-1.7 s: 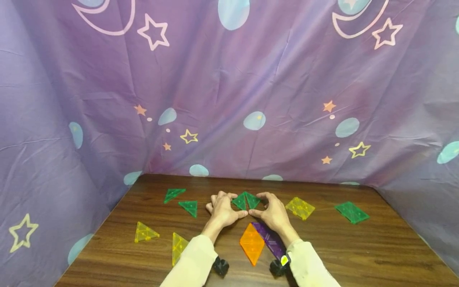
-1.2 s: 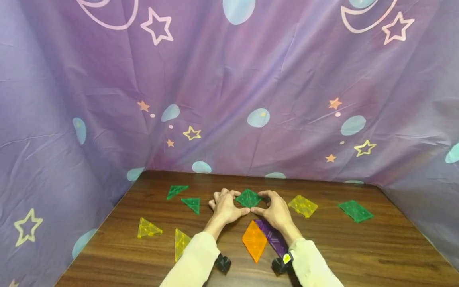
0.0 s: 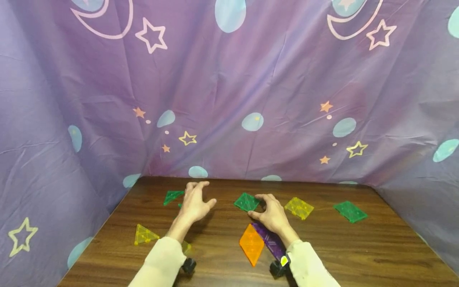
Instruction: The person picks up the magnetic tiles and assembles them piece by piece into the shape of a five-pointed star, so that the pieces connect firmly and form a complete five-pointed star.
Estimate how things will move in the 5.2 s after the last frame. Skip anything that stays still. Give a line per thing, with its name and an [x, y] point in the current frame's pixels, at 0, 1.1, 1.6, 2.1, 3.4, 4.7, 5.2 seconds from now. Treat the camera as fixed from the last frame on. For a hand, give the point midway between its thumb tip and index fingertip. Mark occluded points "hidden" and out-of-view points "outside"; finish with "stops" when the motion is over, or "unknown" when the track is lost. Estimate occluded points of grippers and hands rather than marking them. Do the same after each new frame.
green triangular magnetic tile: [172, 195] [172, 195] [173, 196] [174, 197] [183, 212] [182, 208] [181, 209]
yellow triangular magnetic tile: [186, 247] [186, 247] [186, 247] [186, 247] [186, 247] [186, 247] [177, 252]
left hand: [218, 191] [180, 205] [180, 205] [181, 205] [193, 212] [193, 207] [191, 207]
right hand: [258, 203] [238, 193] [202, 207] [203, 215] [204, 212] [199, 233] [190, 250]

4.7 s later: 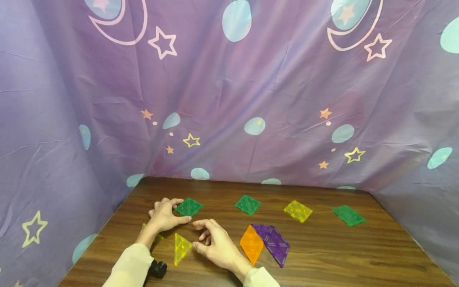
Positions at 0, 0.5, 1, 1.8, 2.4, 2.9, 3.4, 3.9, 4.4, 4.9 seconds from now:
yellow triangular magnetic tile: [157, 238] [157, 238] [152, 235] [167, 250] [170, 249] [169, 249] [165, 249] stops
left hand: [195, 207] [193, 207] [160, 218] [183, 245] [186, 246] [186, 246] [183, 247] [182, 246] [208, 233] [254, 237]
right hand: [201, 232] [192, 248] [196, 246] [191, 245] [190, 249] [196, 236] [250, 210] [280, 229] [276, 238] [276, 238]

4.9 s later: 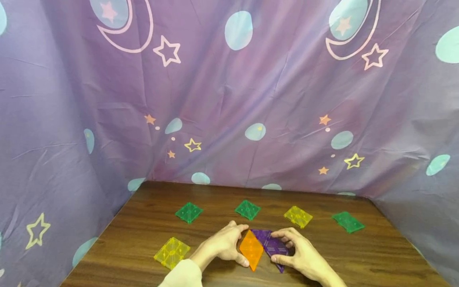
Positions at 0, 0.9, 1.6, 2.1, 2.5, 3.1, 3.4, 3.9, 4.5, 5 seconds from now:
left hand: [254, 242] [257, 245] [261, 248] [268, 246] [273, 247] [273, 246] [272, 243] [270, 246] stops
right hand: [277, 243] [276, 237] [278, 243] [280, 239] [282, 233] [275, 239] [273, 238] [271, 242] [301, 225] [362, 221]

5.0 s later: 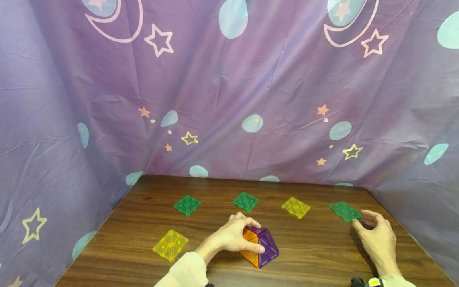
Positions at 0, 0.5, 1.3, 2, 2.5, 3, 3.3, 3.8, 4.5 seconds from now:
orange and purple magnetic tile assembly: [261, 245] [261, 245] [254, 247] [247, 252] [249, 257] [249, 257] [249, 257] [249, 257] [250, 249]
green square of two joined tiles: [346, 211] [344, 211] [336, 231] [299, 243] [286, 242] [286, 241] [286, 241] [288, 241] [283, 244]
left hand: [267, 238] [267, 237] [261, 239] [264, 232] [275, 237] [279, 237] [279, 236] [281, 234] [258, 241]
right hand: [359, 212] [347, 215] [332, 230] [296, 242] [294, 236] [294, 242] [294, 240] [296, 237] [292, 240]

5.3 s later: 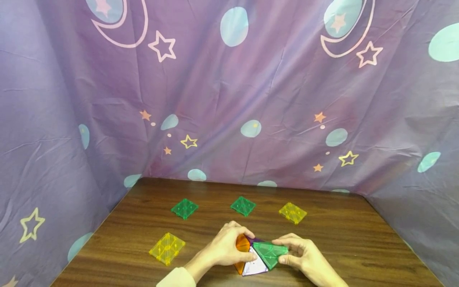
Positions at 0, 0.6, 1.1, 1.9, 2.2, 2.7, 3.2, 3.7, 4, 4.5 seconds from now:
yellow square of two joined tiles: [293, 213] [293, 213] [291, 213] [279, 224] [267, 228] stops
left hand: [261, 246] [259, 244] [259, 248] [257, 226] [262, 226] [262, 228] [263, 226] [262, 226] [260, 226] [255, 249]
right hand: [281, 247] [302, 219] [296, 221] [287, 227] [279, 228] [278, 228] [278, 226] [279, 224] stops

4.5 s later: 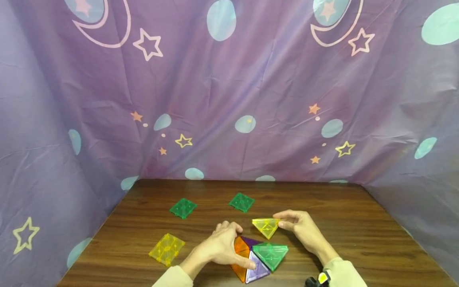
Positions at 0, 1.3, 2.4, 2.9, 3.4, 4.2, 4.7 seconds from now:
green triangular magnetic tile: [237, 203] [237, 203] [237, 203] [239, 202] [253, 219] [253, 224] [256, 226]
green triangular magnetic tile: [247, 202] [247, 202] [247, 202] [247, 202] [259, 213] [253, 214] [254, 215]
orange and purple magnetic tile assembly: [248, 258] [246, 239] [246, 246] stops
green square of two joined tiles: [270, 254] [261, 250] [260, 261] stops
yellow square of two joined tiles: [266, 226] [268, 232] [271, 239] stops
left hand: [254, 245] [249, 233] [242, 204] [244, 209] [253, 214] stops
right hand: [280, 218] [281, 218] [282, 208] [279, 206] [271, 213] stops

